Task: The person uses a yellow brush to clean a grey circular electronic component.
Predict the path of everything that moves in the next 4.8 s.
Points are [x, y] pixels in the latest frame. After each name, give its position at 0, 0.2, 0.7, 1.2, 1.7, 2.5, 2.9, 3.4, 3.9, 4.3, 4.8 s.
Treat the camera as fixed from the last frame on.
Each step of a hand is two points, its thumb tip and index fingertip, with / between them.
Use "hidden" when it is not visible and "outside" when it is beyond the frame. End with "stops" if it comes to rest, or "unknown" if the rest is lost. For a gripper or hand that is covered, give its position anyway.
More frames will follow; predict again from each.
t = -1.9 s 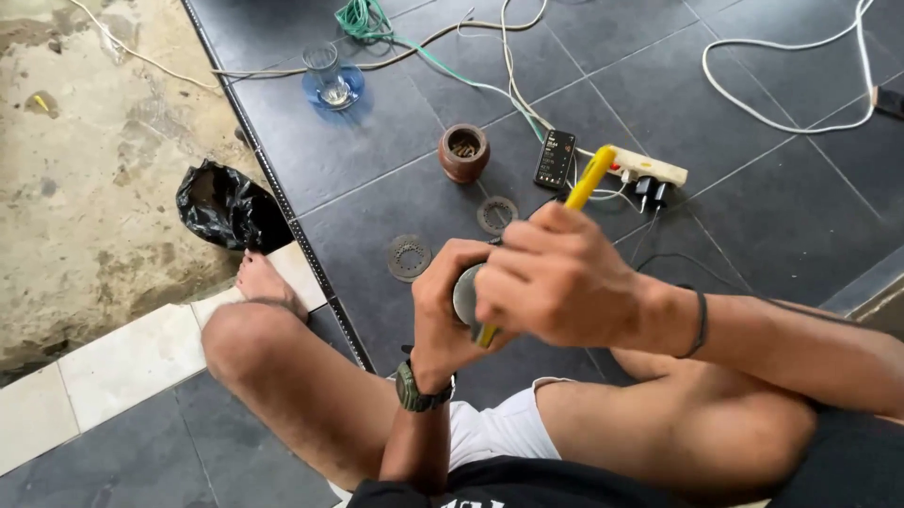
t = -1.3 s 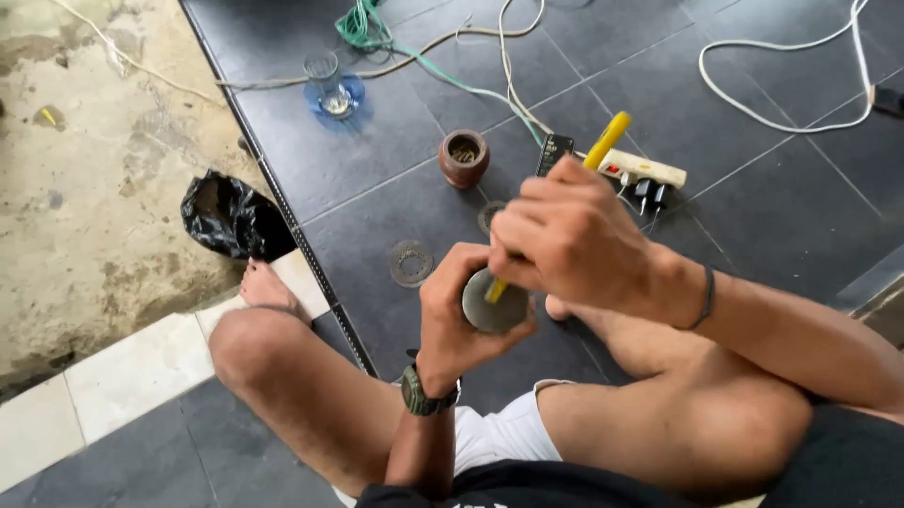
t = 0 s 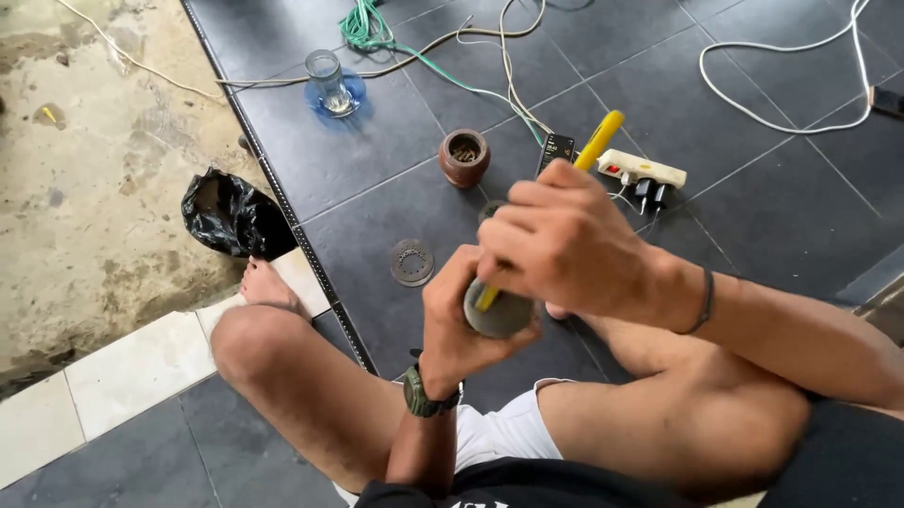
yellow brush: [589, 154] [560, 193] [590, 155] [570, 186] [575, 156] [591, 157] [571, 186] [576, 158] [568, 179] [549, 190] [578, 158]
grey circular component: [497, 305] [472, 312] [495, 310] [469, 305] [487, 304] [477, 305] [462, 305] [484, 310] [461, 307] [455, 315] [478, 310]
left hand: [542, 314]/[507, 272] [528, 303]/[503, 276] [539, 312]/[505, 275] [526, 305]/[498, 268] [529, 310]/[494, 277] [522, 310]/[493, 267] [519, 306]/[484, 268] [528, 315]/[492, 279] [522, 311]/[485, 271] [518, 308]/[489, 274] [527, 315]/[488, 278]
right hand: [466, 243]/[514, 257] [447, 293]/[491, 297] [469, 237]/[519, 255] [454, 284]/[498, 294] [458, 245]/[501, 260] [469, 246]/[517, 263] [458, 280]/[503, 295] [454, 255]/[498, 265] [454, 275]/[500, 289] [440, 293]/[489, 304] [460, 248]/[509, 264]

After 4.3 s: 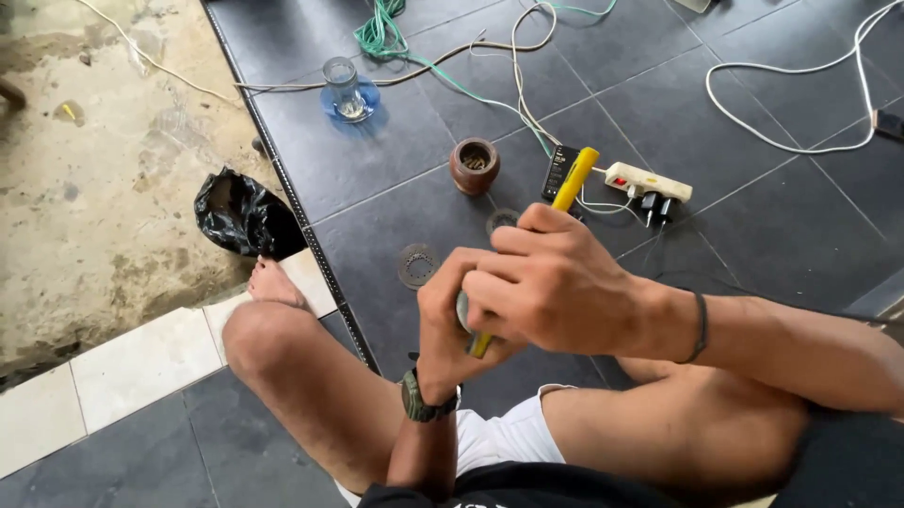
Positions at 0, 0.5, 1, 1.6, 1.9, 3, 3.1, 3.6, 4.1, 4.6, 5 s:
yellow brush: [568, 193] [597, 164] [573, 194] [607, 163] [607, 162] [593, 183] [576, 181] [594, 162] [575, 192] [603, 159] [659, 150]
grey circular component: [469, 313] [492, 310] [471, 313] [485, 297] [485, 299] [473, 296] [472, 303] [489, 307] [470, 311] [495, 312] [518, 307]
left hand: [530, 309]/[504, 274] [540, 316]/[503, 279] [528, 305]/[505, 274] [523, 308]/[499, 260] [528, 304]/[500, 263] [528, 305]/[488, 262] [535, 307]/[496, 271] [526, 314]/[498, 270] [527, 306]/[503, 270] [531, 315]/[507, 276] [552, 315]/[535, 268]
right hand: [458, 289]/[505, 302] [479, 247]/[526, 264] [460, 290]/[504, 299] [494, 233]/[527, 264] [488, 233]/[526, 260] [481, 256]/[515, 282] [471, 260]/[507, 284] [482, 233]/[523, 263] [471, 274]/[512, 300] [491, 229]/[529, 257] [529, 227]/[572, 252]

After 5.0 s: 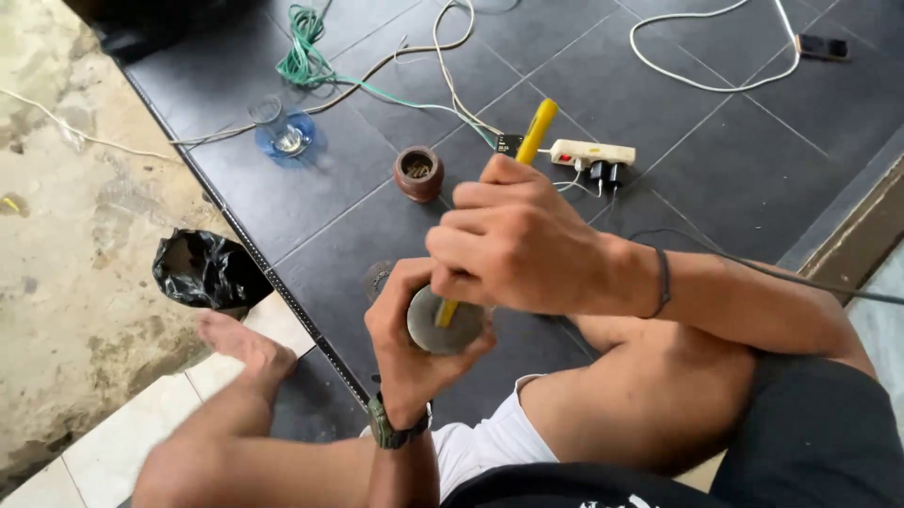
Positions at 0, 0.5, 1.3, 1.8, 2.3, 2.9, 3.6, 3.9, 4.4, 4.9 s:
yellow brush: [530, 147] [646, 82] outside outside outside outside outside outside outside outside
grey circular component: [445, 319] [514, 262] [777, 60] [875, 83] outside outside outside outside outside outside
left hand: [482, 319]/[452, 279] [568, 277]/[526, 215] [812, 105]/[813, 22] outside/[894, 33] outside outside outside outside outside outside
right hand: [426, 245]/[473, 259] [509, 172]/[551, 211] outside/[855, 17] outside outside outside outside outside outside outside

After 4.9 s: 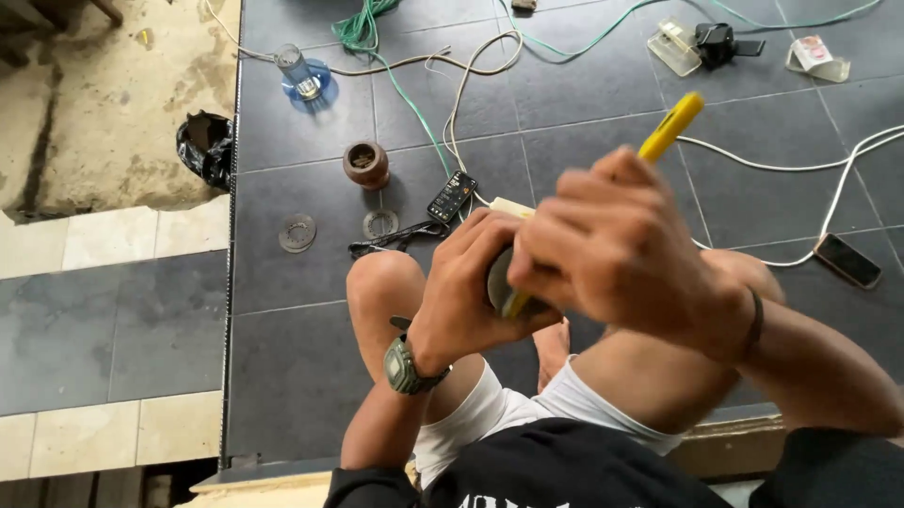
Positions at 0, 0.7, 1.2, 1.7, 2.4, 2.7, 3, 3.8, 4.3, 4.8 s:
yellow brush: [657, 143] [583, 69] [543, 40] [507, 82] [490, 88] [495, 92] [512, 80] [507, 94] [525, 65] [488, 104]
grey circular component: [514, 285] [476, 201] [444, 183] [427, 190] [406, 192] [407, 196] [416, 197] [431, 207] [430, 206] [394, 213]
left hand: [570, 297]/[538, 243] [521, 216]/[486, 164] [473, 199]/[450, 147] [466, 201]/[435, 156] [445, 204]/[411, 158] [450, 200]/[413, 163] [451, 211]/[421, 164] [473, 215]/[439, 175] [464, 214]/[434, 172] [438, 217]/[401, 182]
right hand: [517, 223]/[551, 266] [470, 133]/[501, 167] [448, 98]/[484, 130] [422, 150]/[459, 173] [406, 154]/[439, 178] [411, 147]/[440, 170] [426, 139]/[458, 167] [413, 161]/[451, 187] [438, 120]/[473, 152] [407, 181]/[424, 197]

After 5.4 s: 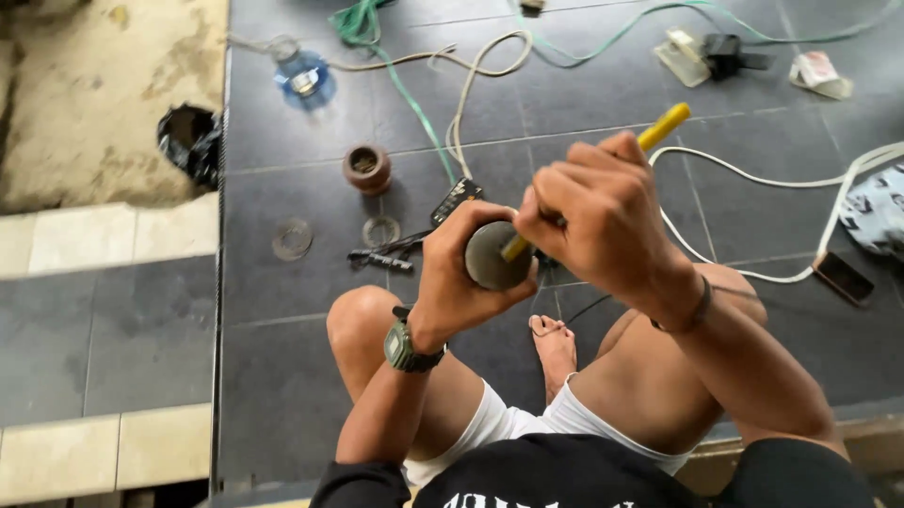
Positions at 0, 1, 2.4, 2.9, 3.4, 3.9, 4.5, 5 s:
yellow brush: [653, 135] [789, 232] [744, 175] [791, 214] [807, 226] [768, 186] [639, 168] [680, 153]
grey circular component: [499, 255] [583, 292] [545, 257] [580, 269] [590, 292] [575, 289] [497, 255] [519, 265]
left hand: [532, 266]/[514, 220] [611, 318]/[618, 266] [580, 275]/[578, 229] [613, 299]/[617, 247] [638, 327]/[630, 275] [610, 310]/[603, 263] [554, 275]/[537, 233] [549, 282]/[539, 241]
right hand: [530, 179]/[560, 218] [631, 234]/[654, 282] [592, 201]/[619, 235] [631, 239]/[655, 279] [626, 250]/[655, 292] [594, 217]/[620, 253] [500, 223]/[532, 244] [533, 199]/[563, 221]

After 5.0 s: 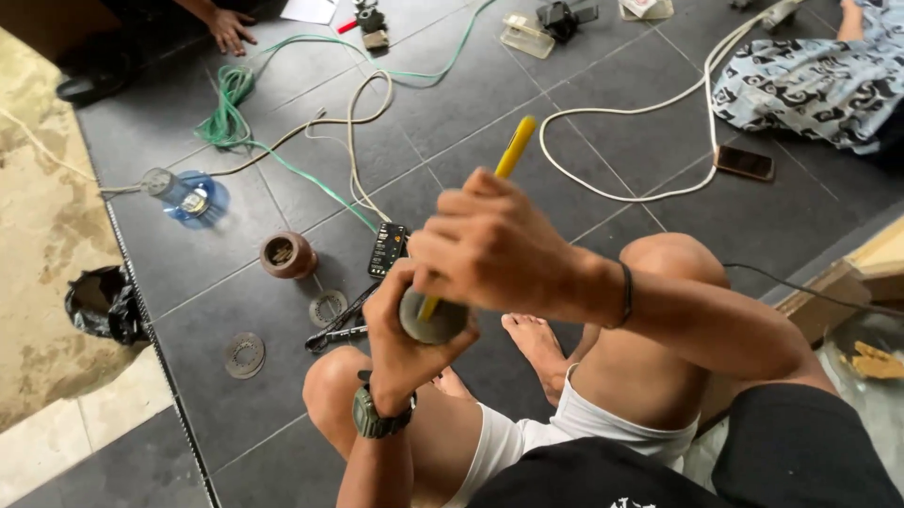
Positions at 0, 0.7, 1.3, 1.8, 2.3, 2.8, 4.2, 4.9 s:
yellow brush: [508, 161] [505, 170] [513, 192] [506, 174] [531, 165] [523, 182] [613, 182] [612, 177]
grey circular component: [432, 312] [457, 317] [425, 311] [464, 320] [430, 310] [436, 309] [485, 295] [479, 292]
left hand: [467, 313]/[439, 282] [492, 319]/[462, 290] [482, 312]/[449, 275] [503, 321]/[462, 289] [477, 313]/[444, 274] [488, 316]/[449, 275] [536, 310]/[510, 261] [526, 305]/[501, 259]
right hand: [403, 256]/[440, 263] [404, 276]/[436, 273] [417, 290]/[456, 301] [405, 269]/[447, 278] [431, 258]/[478, 273] [428, 278]/[466, 290] [487, 273]/[524, 286] [488, 264]/[525, 279]

